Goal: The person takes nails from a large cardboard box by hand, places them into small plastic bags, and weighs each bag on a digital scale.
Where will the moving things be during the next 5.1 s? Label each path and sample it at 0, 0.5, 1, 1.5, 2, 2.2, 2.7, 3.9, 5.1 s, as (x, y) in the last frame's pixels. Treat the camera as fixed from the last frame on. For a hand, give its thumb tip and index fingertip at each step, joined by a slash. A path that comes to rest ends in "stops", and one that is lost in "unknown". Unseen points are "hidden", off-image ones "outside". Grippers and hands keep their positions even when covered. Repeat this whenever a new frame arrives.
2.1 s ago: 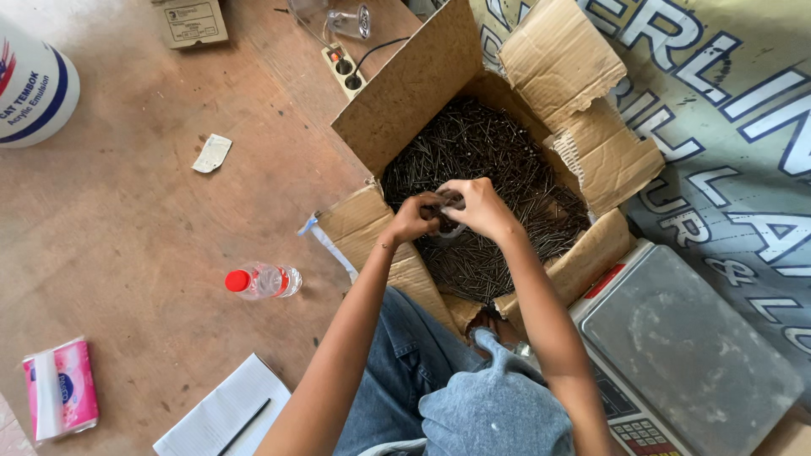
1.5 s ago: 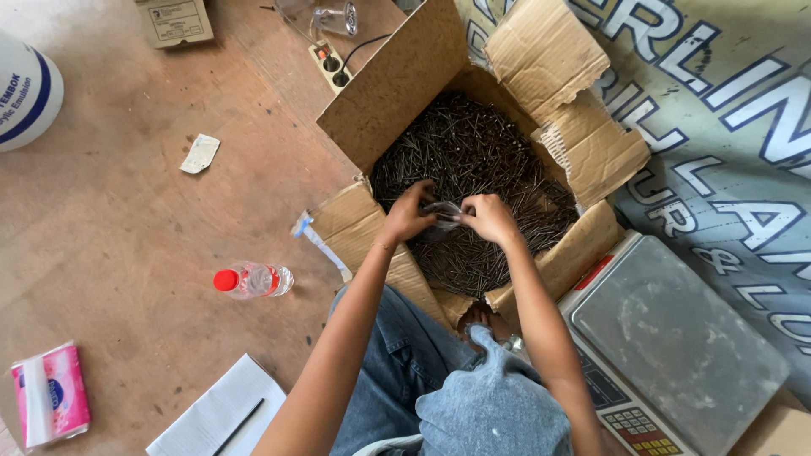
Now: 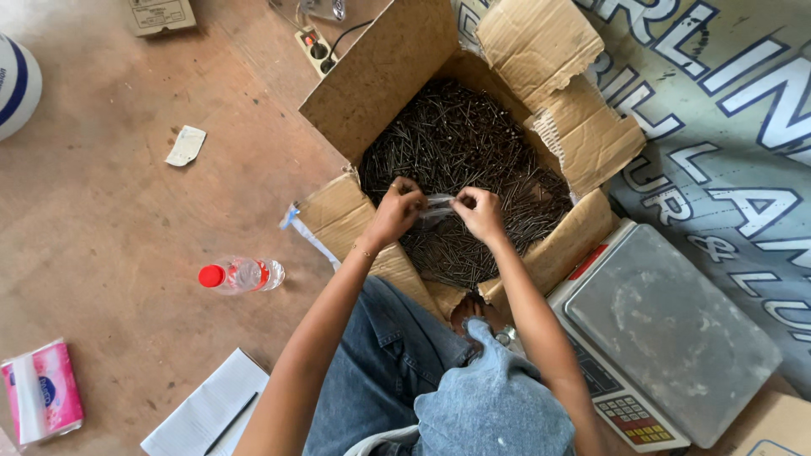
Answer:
handful of dark nails: hidden hidden hidden (455, 240) (442, 189) (425, 188) (424, 186) hidden hidden
left hand: (417, 211)/(424, 205) (424, 207)/(425, 188) (429, 202)/(428, 185) (415, 207)/(427, 186) (413, 209)/(428, 185) (414, 211)/(424, 186) (414, 209)/(423, 186) (414, 213)/(429, 194) (413, 210)/(425, 183)
right hand: (452, 204)/(454, 206) (449, 264)/(460, 221) (456, 264)/(442, 245) (457, 260)/(454, 237) (443, 206)/(436, 191) (426, 199)/(420, 182) (430, 198)/(419, 170) (460, 229)/(466, 187) (452, 201)/(450, 183)

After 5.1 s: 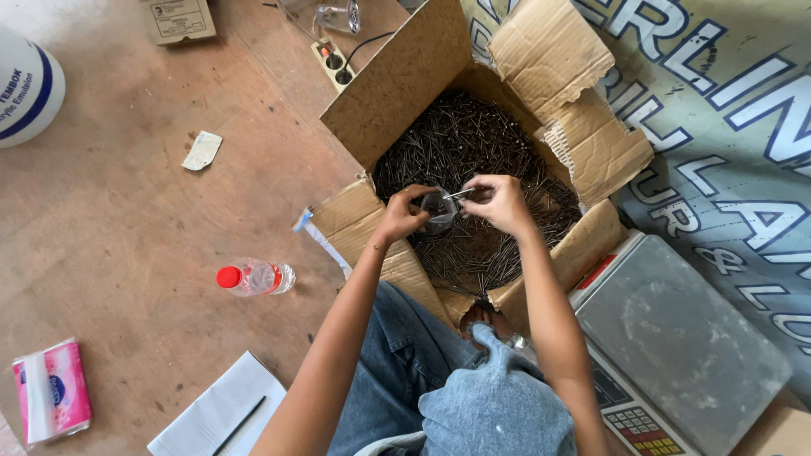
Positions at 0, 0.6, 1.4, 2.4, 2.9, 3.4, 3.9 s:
right hand: (466, 206)/(464, 189) (465, 180)/(476, 165) (472, 201)/(493, 180) (439, 194)/(436, 183) (439, 196)/(433, 187) (437, 214)/(440, 206) (453, 214)/(459, 202)

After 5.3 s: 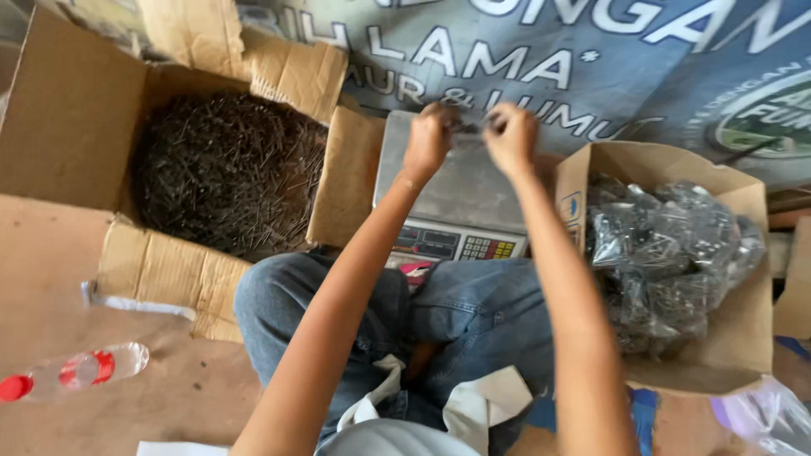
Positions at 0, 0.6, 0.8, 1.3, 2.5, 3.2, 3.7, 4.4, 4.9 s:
small clear plastic bag of nails: (468, 130) (445, 166) (436, 174) stops
small bunch of dark nails: hidden hidden hidden hidden hidden hidden hidden (285, 199) (302, 189)
left hand: (451, 127)/(459, 119) (423, 195)/(426, 189) (408, 183)/(410, 171) (388, 175)/(392, 167) (295, 193)/(281, 174) (262, 246)/(209, 205) (264, 245)/(216, 207) (258, 242)/(214, 207) (274, 239)/(284, 233)
right hand: (488, 127)/(486, 119) (444, 191)/(451, 186) (450, 185)/(457, 183) (454, 180)/(457, 181) (373, 207)/(377, 200) (262, 243)/(258, 204) (281, 229)/(274, 219) (280, 206)/(279, 193) (298, 194)/(300, 177)

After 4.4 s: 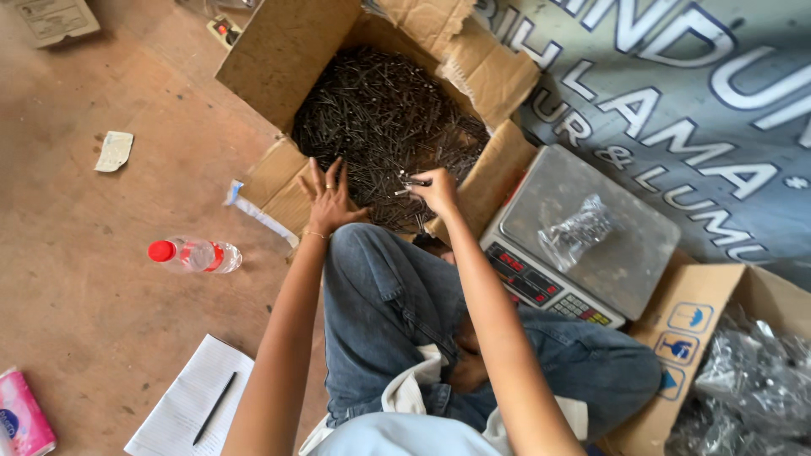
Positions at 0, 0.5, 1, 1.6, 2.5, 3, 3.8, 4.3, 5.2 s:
small clear plastic bag of nails: (579, 232) (579, 232) (577, 238) (598, 231) (605, 226) (614, 229) (607, 230) stops
small bunch of dark nails: (412, 185) (438, 185) (620, 242) (642, 243) (642, 212) (618, 205) (659, 196) (664, 205) hidden
left hand: (370, 213)/(347, 164) (394, 221)/(407, 220) (540, 255)/(548, 245) (587, 235)/(593, 227) (606, 213)/(616, 198) (625, 215)/(632, 199) (617, 215)/(623, 200) (636, 210)/(626, 189) (616, 211)/(623, 182)
right hand: (405, 189)/(408, 177) (433, 189)/(440, 173) (599, 244)/(614, 229) (623, 244)/(637, 228) (634, 217)/(647, 200) (619, 209)/(614, 192) (646, 196)/(648, 196) (653, 201)/(657, 199) (621, 212)/(627, 210)

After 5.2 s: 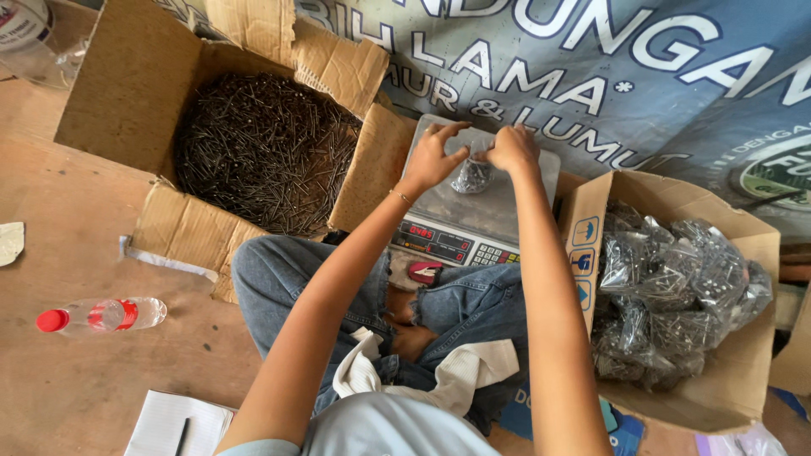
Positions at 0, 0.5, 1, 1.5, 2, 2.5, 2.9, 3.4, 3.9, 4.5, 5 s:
small clear plastic bag of nails: (470, 172) (470, 172) (489, 174) (479, 204) (473, 176) (465, 156) (474, 163) (471, 166) stops
small bunch of dark nails: hidden hidden hidden (495, 178) (521, 144) (522, 133) (499, 149) (497, 171) (377, 163) hidden hidden
left hand: (470, 150)/(469, 123) (468, 157)/(464, 127) (480, 185)/(464, 133) (482, 191)/(477, 172) (484, 147)/(475, 132) (472, 177)/(472, 176) (480, 211)/(472, 185) (463, 198)/(451, 174) (367, 165)/(362, 154) (416, 207)/(399, 191) (470, 204)/(452, 204)
right hand: (483, 151)/(491, 148) (493, 159)/(495, 152) (495, 147)/(505, 136) (497, 167)/(504, 164) (533, 146)/(531, 142) (525, 138)/(525, 129) (501, 152)/(497, 146) (493, 173)/(492, 167) (372, 170)/(368, 164) (481, 197)/(491, 184) (475, 205)/(482, 198)

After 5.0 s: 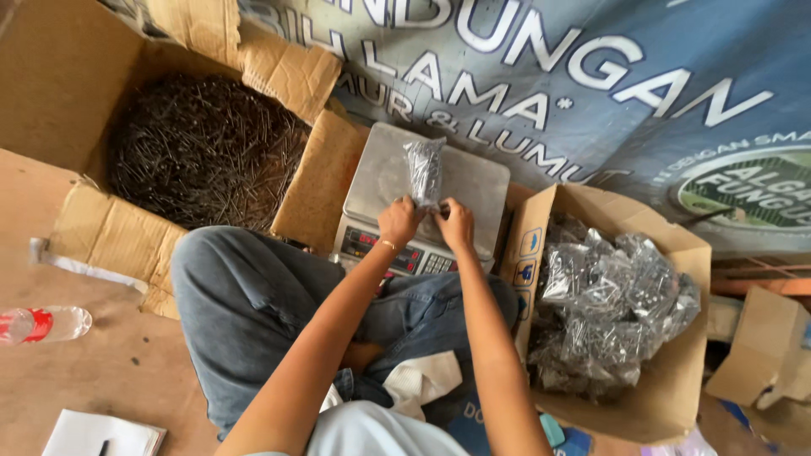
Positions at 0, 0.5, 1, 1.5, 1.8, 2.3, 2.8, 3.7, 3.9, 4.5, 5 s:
small clear plastic bag of nails: (424, 172) (430, 178) (427, 182) (413, 184) stops
left hand: (427, 210)/(409, 209) (426, 182)/(419, 190) (439, 154)/(432, 165) (421, 157)/(409, 169) (419, 165)/(401, 162) (409, 153)/(398, 152) (407, 174)/(403, 169) (404, 162)/(403, 152) (404, 162)/(407, 155) (404, 174)/(405, 163) (404, 171)/(401, 168)
right hand: (432, 211)/(440, 205) (445, 190)/(439, 195) (472, 172)/(470, 183) (461, 176)/(462, 170) (453, 172)/(441, 163) (447, 182)/(448, 181) (443, 186)/(445, 186) (431, 191)/(438, 181) (437, 184)/(442, 181) stops

